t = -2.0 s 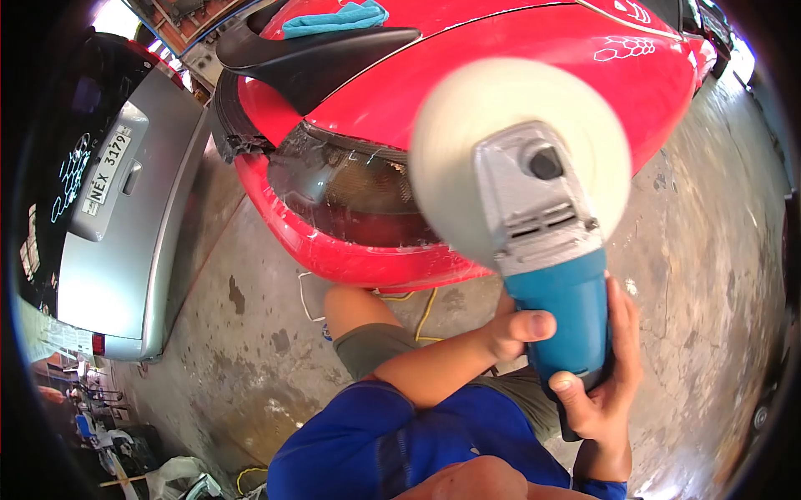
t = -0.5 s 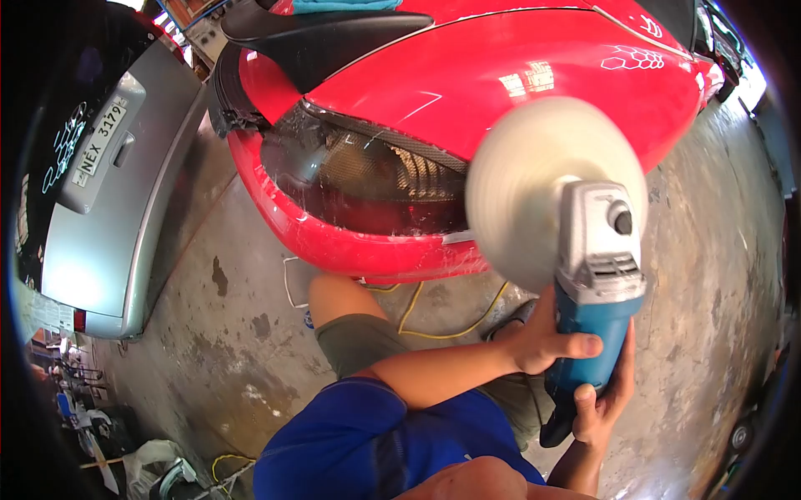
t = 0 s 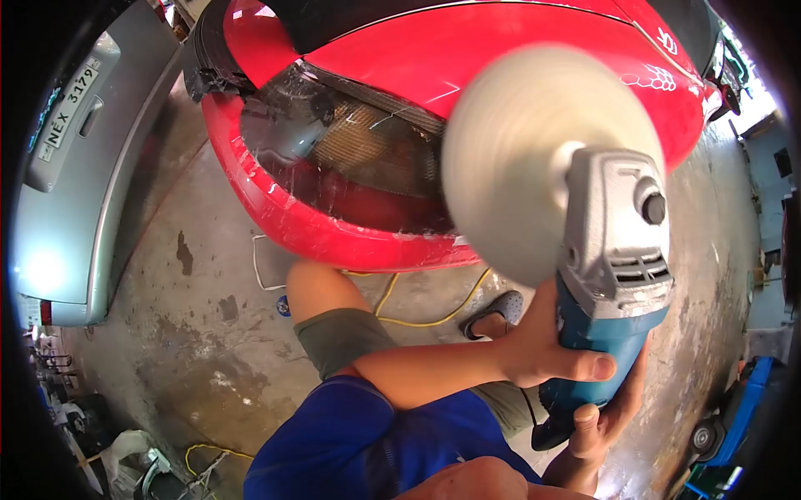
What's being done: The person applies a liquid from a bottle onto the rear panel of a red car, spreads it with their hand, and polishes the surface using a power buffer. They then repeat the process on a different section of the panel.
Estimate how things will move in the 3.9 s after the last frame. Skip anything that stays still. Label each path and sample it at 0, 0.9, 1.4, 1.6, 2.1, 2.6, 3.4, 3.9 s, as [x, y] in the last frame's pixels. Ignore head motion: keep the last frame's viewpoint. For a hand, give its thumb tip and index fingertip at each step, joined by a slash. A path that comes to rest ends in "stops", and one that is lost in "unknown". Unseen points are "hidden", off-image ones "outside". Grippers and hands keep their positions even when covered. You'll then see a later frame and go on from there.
teal Makita power buffer with cream pad: [611, 275] [638, 292] [616, 265] [630, 291] [633, 308] [606, 247] [642, 284] [620, 260]
left hand: [609, 365]/[618, 268] [627, 364]/[626, 281] [574, 374]/[610, 257] [598, 374]/[614, 276] [604, 371]/[614, 293] [592, 361]/[627, 254] [632, 367]/[658, 298] [610, 360]/[641, 262]
right hand: [585, 412]/[640, 329] [605, 408]/[640, 357] [561, 417]/[647, 342] [583, 416]/[640, 356] [592, 418]/[629, 372] [569, 413]/[653, 312] [599, 411]/[664, 343] [578, 410]/[663, 313]

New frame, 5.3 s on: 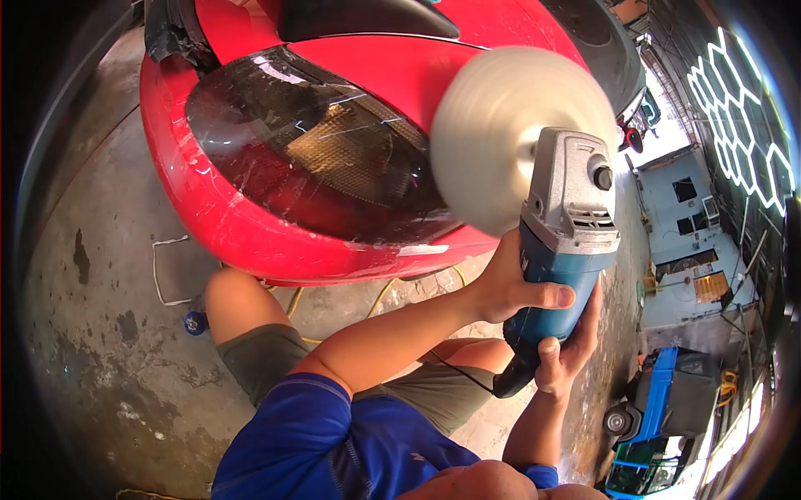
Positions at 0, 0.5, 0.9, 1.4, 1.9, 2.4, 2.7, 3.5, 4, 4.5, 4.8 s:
teal Makita power buffer with cream pad: [567, 227] [568, 238] [570, 262] [579, 261] [585, 270] [584, 266] [570, 239] [547, 285] [533, 309] [300, 394] [179, 444]
left hand: [571, 299]/[584, 229] [572, 304]/[583, 239] [573, 317]/[582, 251] [580, 313]/[581, 244] [590, 310]/[590, 269] [592, 311]/[592, 272] [584, 302]/[591, 258] [548, 338]/[552, 286] [536, 360]/[541, 304] [364, 476]/[361, 327] outside/[168, 366]
right hand: [545, 342]/[596, 270] [550, 346]/[595, 277] [550, 353]/[586, 298] [561, 346]/[590, 299] [569, 341]/[587, 308] [572, 349]/[595, 307] [564, 348]/[599, 280] [524, 365]/[558, 318] [515, 381]/[536, 342] [363, 447]/[389, 360] [303, 452]/[277, 390]

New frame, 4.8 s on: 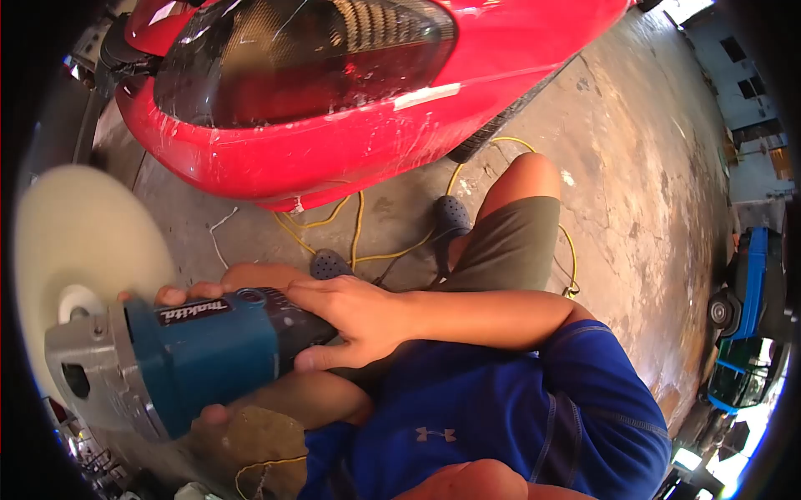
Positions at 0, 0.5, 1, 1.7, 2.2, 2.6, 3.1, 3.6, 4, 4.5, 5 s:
teal Makita power buffer with cream pad: [144, 365] [148, 338] [151, 352] [156, 355] [156, 355] [157, 354] [159, 354] [166, 364] [174, 362] [166, 351] [158, 307]
blue polish bottle: [256, 275] [256, 275] [256, 275] [256, 275] [256, 275] [256, 275] [256, 275] [256, 275] [269, 264] [388, 219] hidden
left hand: [216, 434]/[134, 291] [184, 372]/[155, 304] [187, 382]/[154, 324] [195, 382]/[156, 325] [193, 379]/[158, 321] [192, 377]/[162, 321] [196, 378]/[163, 326] [200, 380]/[160, 341] [200, 372]/[178, 330] [191, 365]/[175, 310] [184, 335]/[169, 268]
right hand: [307, 371]/[275, 300] [269, 334]/[246, 297] [261, 346]/[227, 300] [270, 351]/[226, 293] [279, 355]/[231, 293] [273, 352]/[228, 297] [270, 353]/[226, 295] [262, 335]/[231, 300] [284, 277]/[270, 268] [390, 270]/[376, 193] outside

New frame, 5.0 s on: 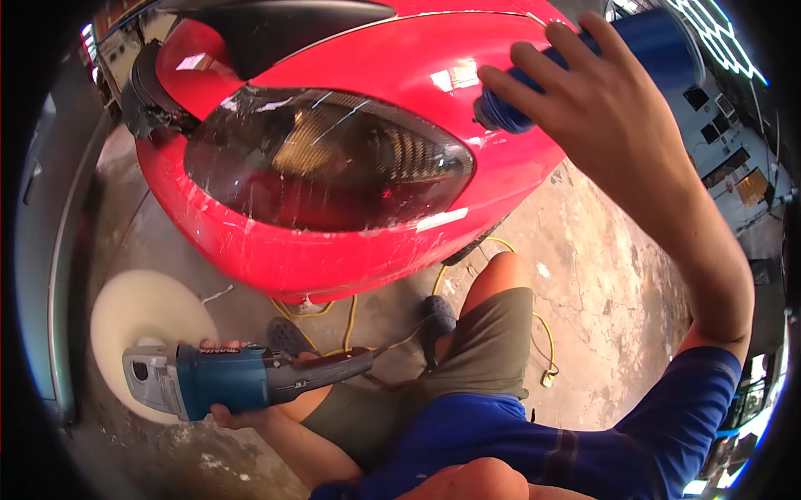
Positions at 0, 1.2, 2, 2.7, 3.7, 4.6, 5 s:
teal Makita power buffer with cream pad: [182, 379] [185, 380] [186, 411] [181, 421] [187, 409] [185, 403] [182, 403]
blue polish bottle: [588, 71] [489, 23] [331, 323] [239, 320] stops
left hand: [213, 411]/[192, 342] [218, 412]/[191, 347] [222, 448]/[179, 373] [219, 446]/[178, 386] [224, 438]/[187, 369] [219, 434]/[192, 368] [219, 431]/[190, 368]
right hand: [549, 94]/[504, 62] [447, 58]/[436, 47] [327, 348]/[310, 292] [237, 333]/[233, 306] [394, 172]/[387, 87] [432, 198]/[446, 121] [449, 211]/[477, 145]

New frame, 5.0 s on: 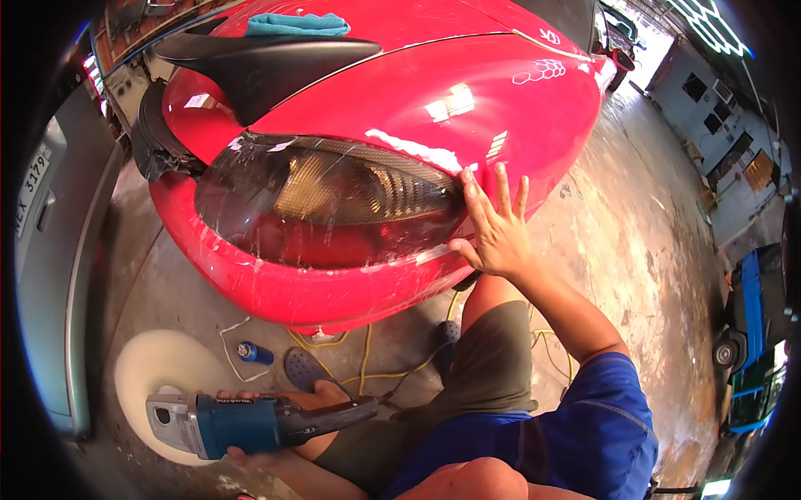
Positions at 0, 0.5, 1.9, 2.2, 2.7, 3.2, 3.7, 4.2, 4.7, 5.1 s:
teal Makita power buffer with cream pad: [198, 425] [200, 422] [568, 237] [553, 232] [558, 220] [515, 179] [568, 240] [531, 163] [556, 157] [544, 153]
left hand: [231, 451]/[205, 394] [232, 449]/[209, 388] [601, 287]/[584, 248] [590, 280]/[567, 230] [584, 276]/[580, 224] [544, 239]/[555, 200] [596, 283]/[590, 241] [571, 209]/[565, 167] [598, 201]/[585, 162] [584, 193]/[577, 152]
right hand: [446, 243]/[466, 176] [448, 193]/[479, 116] [535, 367]/[524, 357] [518, 361]/[514, 357] [524, 364]/[531, 364] [506, 365]/[526, 358] [527, 369]/[535, 369] [536, 319]/[546, 307] [554, 307]/[568, 297] [555, 308]/[567, 297]

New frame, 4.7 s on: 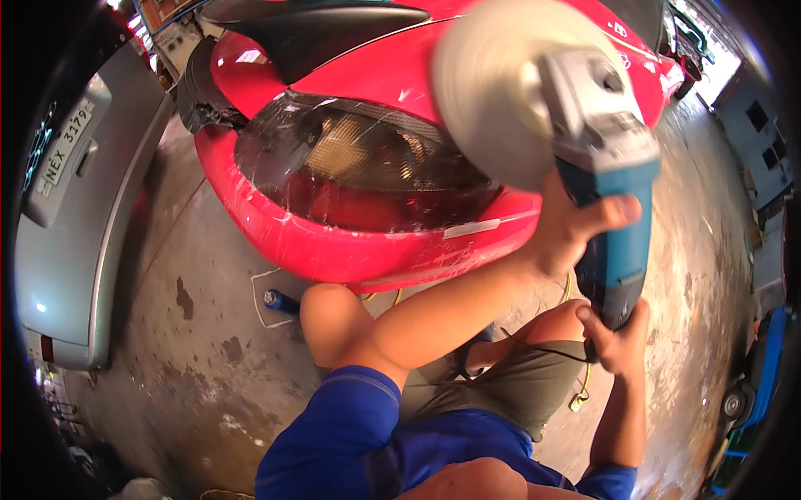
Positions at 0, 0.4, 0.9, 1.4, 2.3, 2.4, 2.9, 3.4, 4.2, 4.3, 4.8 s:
teal Makita power buffer with cream pad: [601, 150] [587, 143] [486, 66] [556, 116] [604, 216] [589, 184] [541, 81] [570, 117] [581, 137] [534, 106] [615, 188]
left hand: [636, 208]/[631, 161] [619, 195]/[621, 147] [501, 81]/[539, 76] [588, 165]/[602, 142] [628, 272]/[620, 196] [622, 245]/[621, 185] [566, 128]/[594, 116] [595, 176]/[608, 134] [605, 193]/[611, 146] [550, 163]/[583, 131] [641, 243]/[636, 181]
right hand: [575, 312]/[592, 304] [574, 313]/[591, 305] [550, 275]/[573, 248] [579, 300]/[601, 279] [574, 333]/[590, 324] [575, 327]/[589, 318] [577, 285]/[598, 267] [583, 309]/[599, 297] [585, 326]/[599, 312] [567, 309]/[586, 290] [589, 343]/[608, 336]

